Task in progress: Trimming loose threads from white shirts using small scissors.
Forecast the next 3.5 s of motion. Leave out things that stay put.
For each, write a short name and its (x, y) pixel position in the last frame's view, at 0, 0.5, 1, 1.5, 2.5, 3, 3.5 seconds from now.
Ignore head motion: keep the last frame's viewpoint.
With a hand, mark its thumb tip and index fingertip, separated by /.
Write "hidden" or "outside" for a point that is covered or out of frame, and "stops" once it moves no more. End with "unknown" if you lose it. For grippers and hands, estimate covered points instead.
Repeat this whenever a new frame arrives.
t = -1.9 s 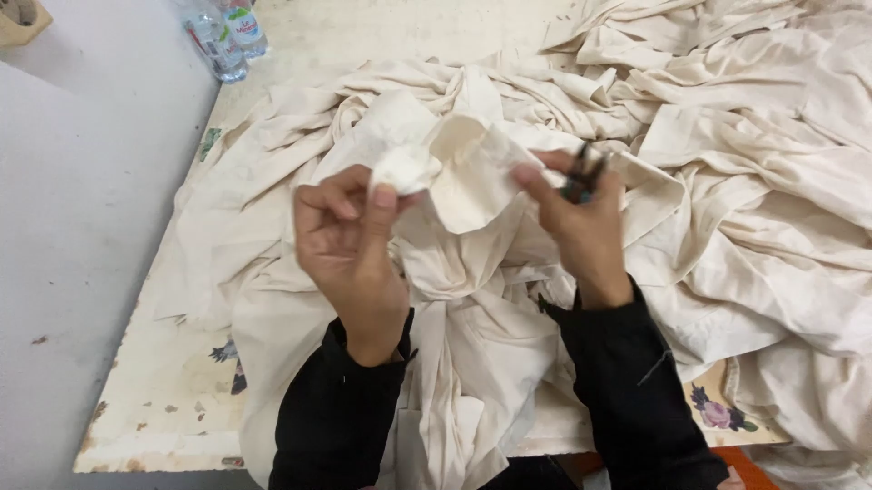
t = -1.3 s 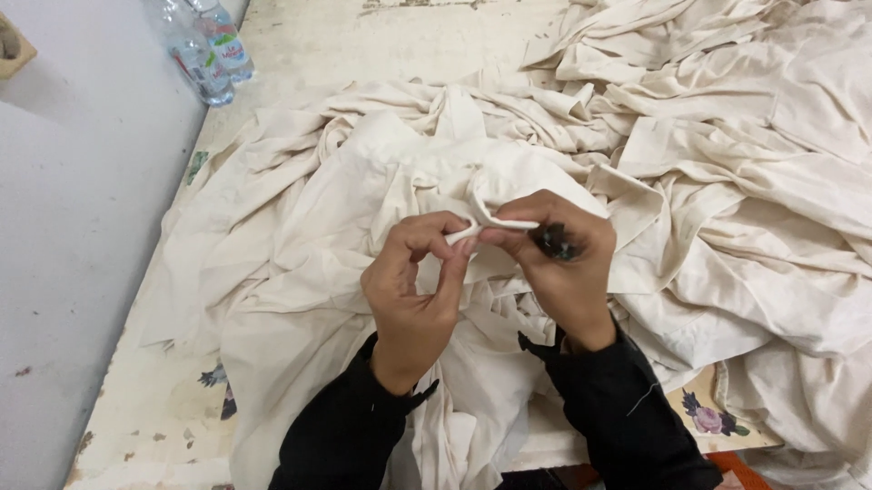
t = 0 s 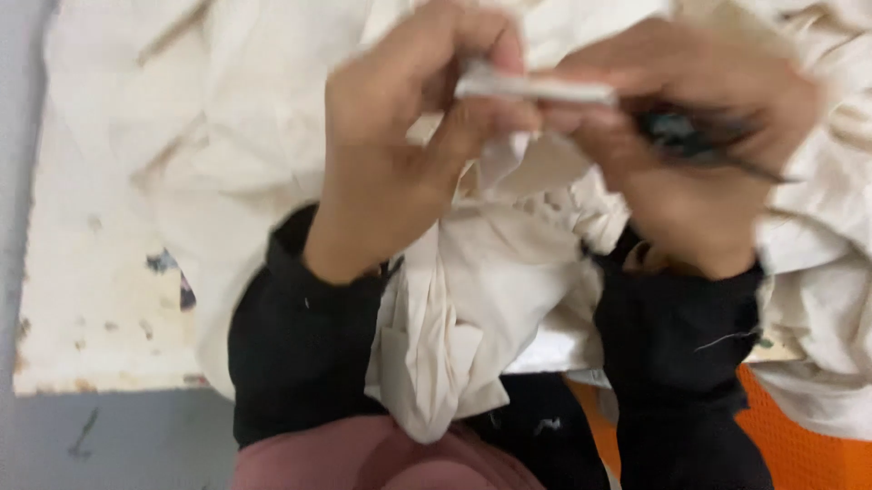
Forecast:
small black thread scissors: (688, 137) (745, 47) (696, 263) (577, 289) outside outside (500, 469)
off-white shirt: (443, 238) (352, 190) (329, 269) (304, 309) (315, 369) (333, 347) (345, 357)
left hand: (532, 97)/(521, 92) (606, 193)/(589, 147) (272, 358)/(291, 300) (307, 458)/(311, 406) outside outside outside
right hand: (559, 100)/(558, 87) (703, 38)/(707, 60) (598, 234)/(593, 190) (499, 304)/(507, 281) outside/(446, 459) (451, 477)/(453, 462) outside/(498, 434)

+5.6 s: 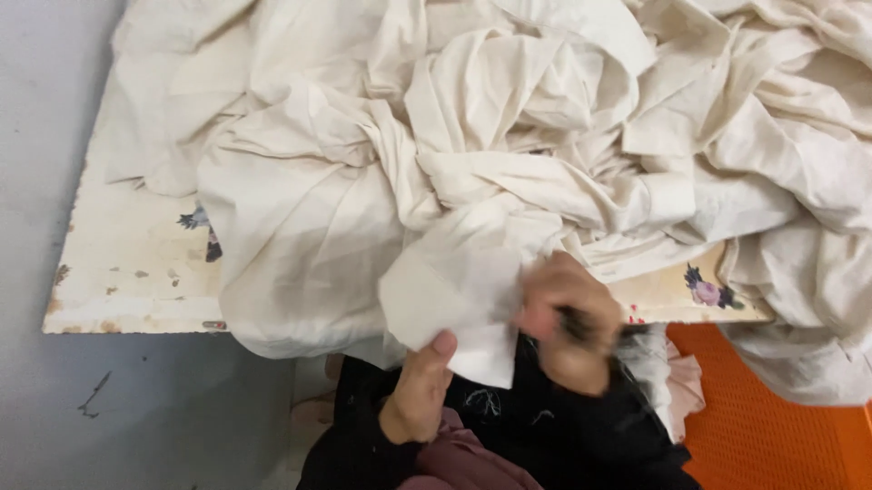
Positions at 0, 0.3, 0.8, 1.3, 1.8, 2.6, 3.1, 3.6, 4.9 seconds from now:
small black thread scissors: (575, 324) (551, 312) (538, 347) (550, 327) (521, 357) (604, 229) (545, 312) (522, 309) (508, 337)
off-white shirt: (402, 197) (396, 196) (394, 203) (396, 204) (394, 205) (390, 202) (388, 202) (385, 205) (392, 206)
left hand: (445, 329)/(453, 285) (450, 348)/(449, 299) (463, 345)/(450, 290) (461, 346)/(444, 301) (454, 335)/(447, 291) (432, 335)/(391, 284) (455, 332)/(423, 287) (456, 337)/(433, 313) (456, 340)/(421, 272)
right hand: (535, 312)/(523, 317) (515, 291)/(509, 305) (468, 325)/(481, 292) (501, 348)/(506, 304) (462, 318)/(476, 307) (584, 201)/(579, 215) (490, 307)/(508, 276) (511, 326)/(523, 285) (513, 341)/(516, 327)

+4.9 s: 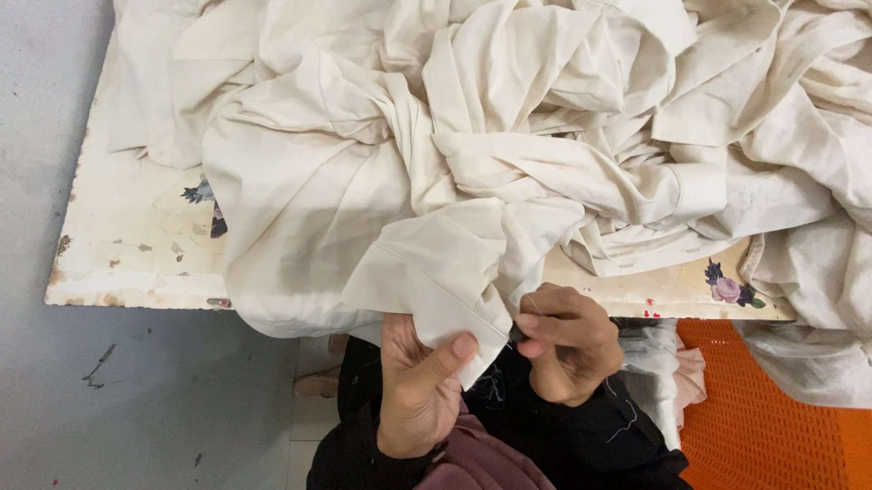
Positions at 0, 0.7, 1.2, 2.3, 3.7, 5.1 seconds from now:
small black thread scissors: (523, 335) (536, 315) (548, 295) (585, 300) (542, 350) (603, 334)
left hand: (468, 337)/(433, 262) (491, 343)/(409, 305) (451, 324)/(437, 369) (424, 309)/(441, 327) (492, 374)/(482, 397) (511, 342)/(518, 322)
right hand: (528, 340)/(532, 325) (497, 300)/(496, 307) (531, 309)/(542, 269) (587, 320)/(578, 281) (538, 355)/(541, 334) (524, 352)/(535, 330)

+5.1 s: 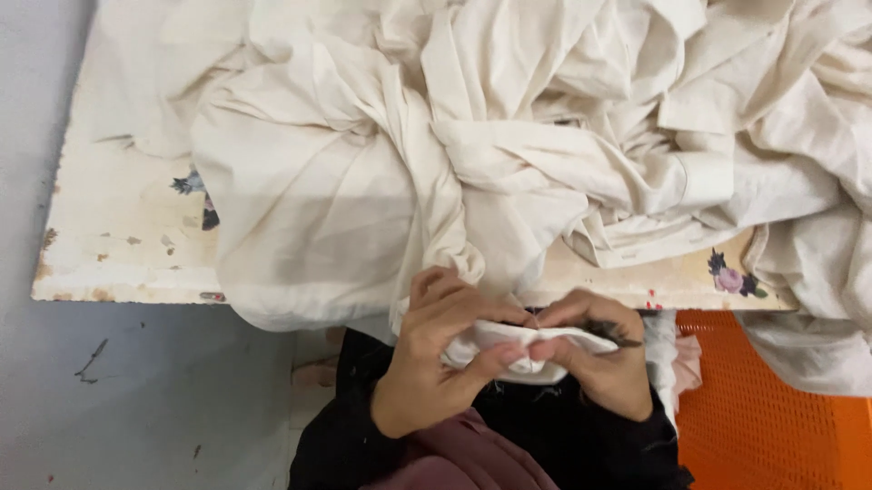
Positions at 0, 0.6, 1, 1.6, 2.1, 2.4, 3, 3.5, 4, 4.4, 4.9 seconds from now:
small black thread scissors: (609, 333) (559, 342) (552, 342) (624, 343) (679, 305) (574, 307) (545, 317) (638, 285) (601, 256) (553, 364) (585, 330)
left hand: (517, 344)/(524, 323) (517, 343)/(520, 338) (518, 332)/(517, 349) (512, 351)/(503, 372) (489, 355)/(483, 377) (462, 312)/(433, 351) (415, 247)/(395, 284) (444, 289)/(444, 274) (486, 327)/(498, 300) (489, 326)/(508, 321) (519, 332)/(514, 320)
right hand: (527, 352)/(538, 329) (545, 345)/(567, 319) (538, 342)/(557, 317) (571, 378)/(603, 307) (625, 310)/(602, 330) (536, 303)/(528, 315) (496, 323)/(509, 264) (599, 266)/(579, 290) (556, 236)/(564, 203) (502, 323)/(496, 301) (524, 312)/(518, 312)

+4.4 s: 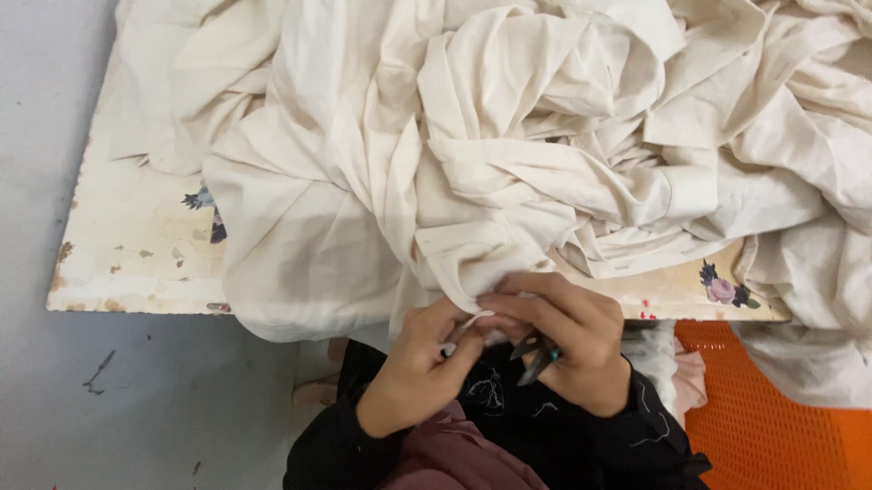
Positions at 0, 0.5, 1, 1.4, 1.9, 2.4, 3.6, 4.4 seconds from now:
small black thread scissors: (538, 357) (569, 325) (545, 309) (512, 319) (529, 308) (569, 333) (567, 267) hidden
off-white shirt: (402, 197) (403, 195) (402, 197) (405, 195) (401, 196) (402, 196) (413, 196) (450, 238)
left hand: (481, 325)/(498, 320) (506, 328)/(502, 317) (482, 325)/(484, 328) (478, 323)/(488, 328) (484, 322)/(482, 322) (501, 327)/(490, 320) (458, 336)/(462, 323) (469, 310)/(481, 242)
right hand: (490, 320)/(484, 299) (512, 310)/(506, 310) (523, 324)/(530, 280) (511, 326)/(508, 303) (506, 316)/(509, 294) (525, 316)/(526, 303) (518, 316)/(497, 272) (665, 335)/(614, 269)

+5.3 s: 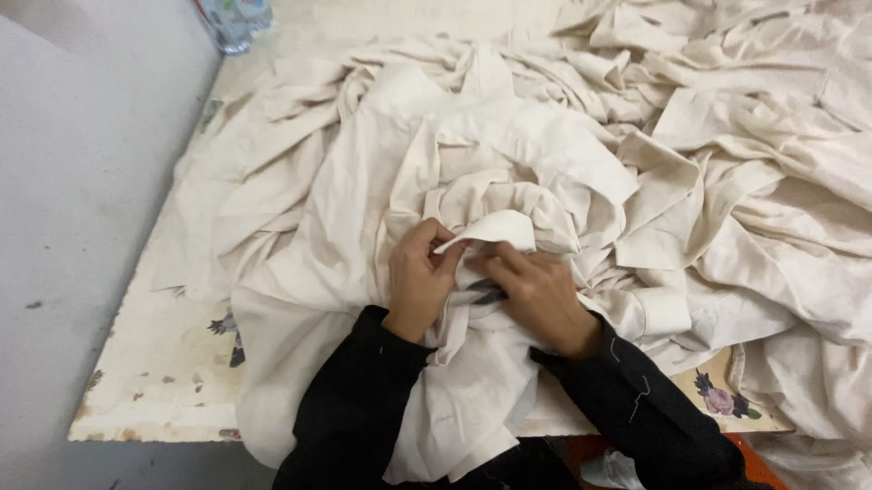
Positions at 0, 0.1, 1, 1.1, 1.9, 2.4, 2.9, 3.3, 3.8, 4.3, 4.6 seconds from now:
small black thread scissors: (488, 291) (501, 295) (559, 292) (554, 299) (546, 284) (592, 279) (512, 403) (521, 434) (496, 463) (523, 418) (573, 418)
off-white shirt: (443, 279) (452, 283) (464, 273) (469, 284) (453, 247) (429, 315) (404, 337) (406, 343) (419, 326) (410, 336) (406, 330)
left hand: (466, 243)/(453, 239) (466, 244)/(462, 223) (492, 258)/(481, 279) (492, 253)/(488, 278) (493, 278)/(494, 275) (272, 261)/(285, 223) (390, 387)/(374, 396) (444, 419)/(445, 447) (450, 449)/(440, 454) (464, 455)/(469, 444) (404, 441)/(389, 428)
right hand: (494, 273)/(475, 269) (489, 282)/(480, 278) (516, 269)/(508, 268) (511, 267)/(506, 265) (507, 264)/(504, 270) (554, 275)/(554, 279) (471, 404)/(456, 368) (479, 408)/(475, 408) (465, 426)/(466, 426) (495, 446)/(477, 430) (529, 415)/(527, 415)

